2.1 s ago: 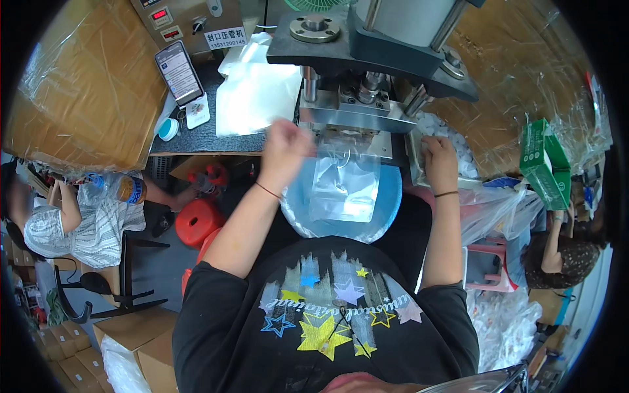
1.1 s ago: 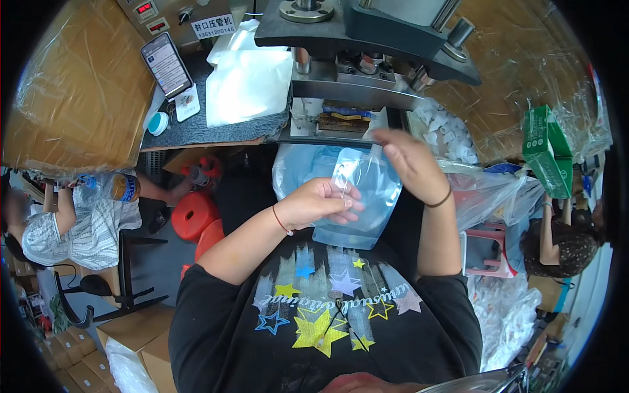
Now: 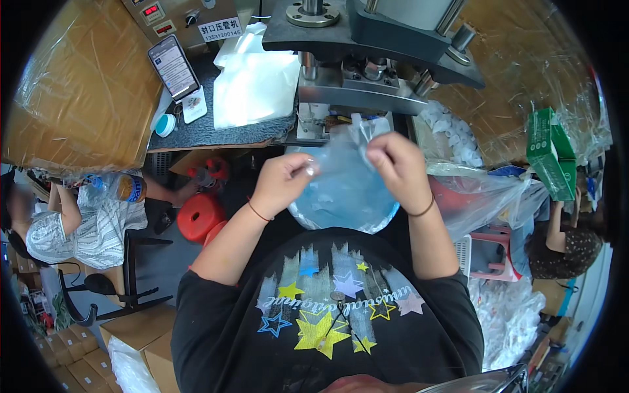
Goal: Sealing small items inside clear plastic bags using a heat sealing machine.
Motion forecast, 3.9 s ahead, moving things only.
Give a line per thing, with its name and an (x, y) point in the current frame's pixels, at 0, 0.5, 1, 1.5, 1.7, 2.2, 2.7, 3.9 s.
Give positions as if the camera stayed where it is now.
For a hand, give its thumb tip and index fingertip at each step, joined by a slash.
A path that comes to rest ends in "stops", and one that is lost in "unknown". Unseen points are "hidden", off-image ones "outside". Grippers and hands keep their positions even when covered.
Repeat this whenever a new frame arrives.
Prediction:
clear plastic bag: (341, 165) (361, 201) (346, 171) (346, 171) hidden hidden hidden hidden
clear plastic bag: hidden hidden hidden (299, 135) (339, 170) (370, 200) (354, 174) hidden
small white plastic spout: (367, 152) (378, 157) hidden hidden hidden hidden hidden hidden
small white plastic spout: hidden hidden hidden (435, 135) (382, 147) (387, 165) (357, 125) hidden
left hand: (313, 169)/(315, 171) (357, 195)/(363, 196) (304, 119)/(288, 108) (279, 151)/(284, 148) (320, 175)/(322, 173) (362, 202)/(368, 209) (347, 179)/(355, 172) (274, 176)/(273, 175)
right hand: (370, 152)/(373, 149) (409, 137)/(406, 125) (427, 137)/(431, 122) (434, 137)/(443, 134) (391, 147)/(388, 143) (392, 166)/(397, 166) (429, 143)/(427, 130) (440, 136)/(441, 127)

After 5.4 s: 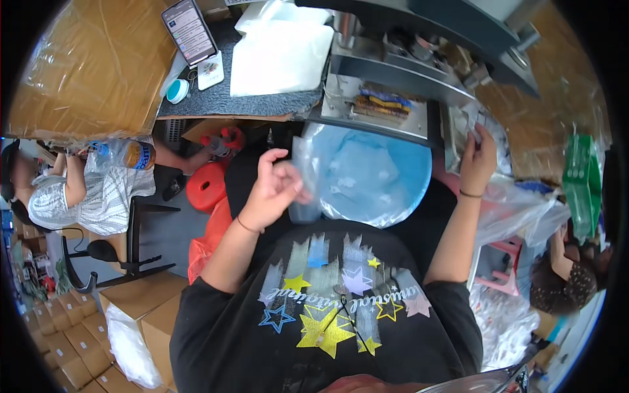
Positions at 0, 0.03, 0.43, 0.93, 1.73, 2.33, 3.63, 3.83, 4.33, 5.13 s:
clear plastic bag: (306, 179) (313, 195) (400, 287) (412, 302) (401, 224) (403, 210) hidden hidden hidden hidden
clear plastic bag: hidden hidden hidden hidden hidden hidden (383, 167) (394, 189) (395, 196) (373, 162)
small white plastic spout: hidden hidden (466, 169) (405, 224) (432, 190) (413, 158) hidden hidden hidden hidden
small white plastic spout: hidden hidden hidden hidden hidden hidden (398, 124) (418, 157) (421, 156) hidden
left hand: (299, 183)/(289, 155) (304, 193)/(293, 160) (341, 272)/(344, 269) (350, 273)/(369, 229) (360, 214)/(354, 215) (378, 214)/(386, 212) (360, 171)/(359, 176) (378, 188)/(379, 197) (384, 204)/(390, 205) (299, 122)/(299, 94)
right hand: (473, 136)/(478, 127) (472, 134)/(477, 125) (468, 171)/(467, 161) (391, 229)/(388, 219) (431, 193)/(432, 185) (472, 139)/(471, 119) (408, 127)/(405, 123) (422, 156)/(422, 154) (423, 159)/(420, 149) (464, 126)/(463, 114)

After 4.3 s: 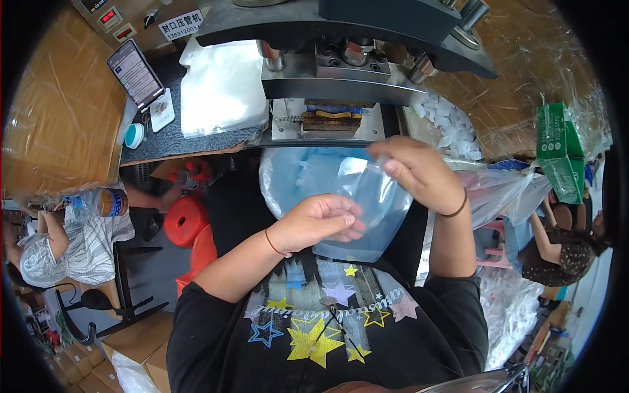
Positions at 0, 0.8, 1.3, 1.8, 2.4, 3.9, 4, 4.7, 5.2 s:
clear plastic bag: (361, 207) (332, 177) (332, 177) hidden hidden hidden hidden hidden hidden
clear plastic bag: hidden (255, 131) (291, 132) (363, 212) (336, 173) hidden hidden hidden hidden
clear plastic bag: hidden hidden hidden hidden hidden (362, 211) (360, 211) (335, 175) (335, 175)
small white plastic spout: hidden hidden (428, 140) (382, 178) hidden hidden hidden hidden hidden
left hand: (351, 217)/(358, 217) (254, 149)/(248, 121) (270, 154)/(268, 156) (351, 212)/(357, 214) (321, 159)/(321, 149) (352, 220)/(361, 223) (351, 223)/(360, 225) (277, 119)/(259, 109) (285, 168)/(284, 165)
right hand: (382, 166)/(378, 156) (424, 119)/(422, 107) (441, 136)/(445, 124) (391, 173)/(388, 168) (428, 132)/(436, 121) (385, 168)/(379, 159) (383, 172)/(374, 160) (429, 136)/(424, 121) (382, 164)/(381, 159)

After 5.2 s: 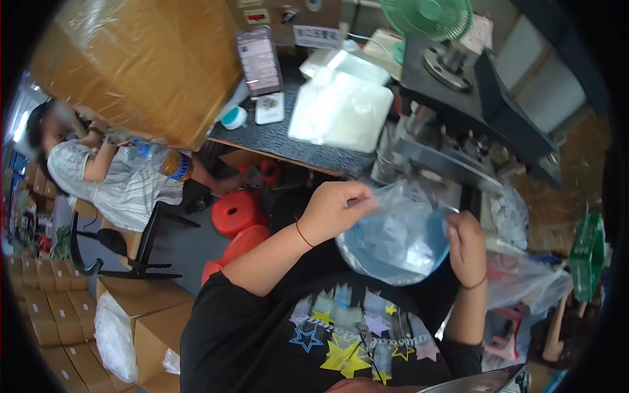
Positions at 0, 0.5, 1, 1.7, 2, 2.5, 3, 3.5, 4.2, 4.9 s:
clear plastic bag: (400, 204) (421, 262) (413, 223) hidden hidden hidden hidden hidden hidden hidden
clear plastic bag: hidden hidden hidden (411, 227) (419, 258) (410, 224) (405, 224) hidden hidden hidden
clear plastic bag: hidden hidden hidden hidden hidden hidden (364, 170) (422, 241) (359, 211) (350, 290)
small white plastic spout: hidden hidden hidden (444, 211) (448, 227) hidden hidden hidden hidden hidden
small white plastic spout: hidden hidden hidden hidden hidden hidden (490, 207) (468, 204) hidden hidden
left hand: (372, 206)/(370, 203) (414, 259)/(416, 263) (398, 194)/(393, 177) (383, 223)/(382, 220) (409, 253)/(412, 257) (407, 214)/(409, 206) (344, 176)/(346, 171) (399, 232)/(395, 237) (348, 204)/(352, 208) (332, 292)/(340, 286)
right hand: (451, 228)/(451, 224) (452, 225)/(446, 215) (490, 212)/(492, 198) (450, 218)/(450, 216) (459, 220)/(458, 218) (489, 209)/(490, 199) (490, 217)/(491, 208) (459, 208)/(464, 196) (444, 258)/(443, 256) (363, 218)/(360, 208)

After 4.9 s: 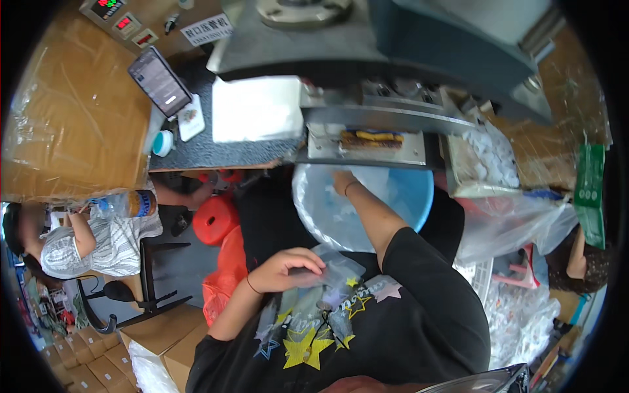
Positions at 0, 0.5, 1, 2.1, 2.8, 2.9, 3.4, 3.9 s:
clear plastic bag: (329, 275) (333, 281) (359, 225) (368, 189) hidden hidden hidden hidden
left hand: (312, 283)/(318, 274) (322, 282)/(326, 273) (331, 241)/(331, 243) (356, 183)/(362, 171) (213, 144)/(194, 132) (210, 141)/(191, 129) (203, 138)/(184, 125) (228, 327)/(148, 361)
right hand: (335, 186)/(330, 176) (339, 219)/(336, 217) (378, 195)/(375, 189) (464, 156)/(464, 145) (471, 150)/(470, 142) stops

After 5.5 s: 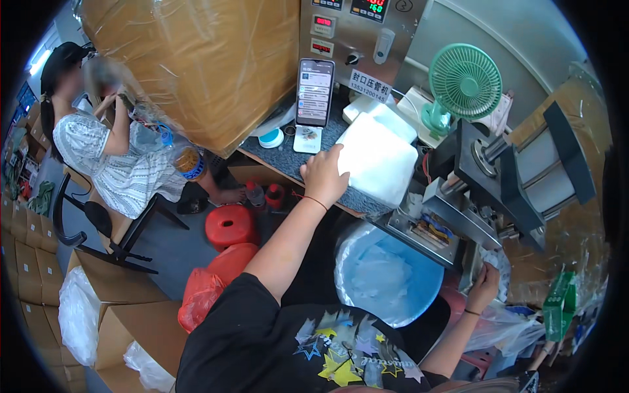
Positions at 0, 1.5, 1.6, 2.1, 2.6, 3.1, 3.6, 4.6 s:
clear plastic bag: hidden hidden hidden hidden hidden hidden (361, 203) (338, 234)
left hand: (343, 174)/(338, 148) (372, 199)/(373, 187) (374, 200)/(374, 189) (372, 201)/(369, 195) (371, 201)/(368, 195) (373, 197)/(375, 177) (356, 215)/(356, 201) (319, 251)/(325, 244)

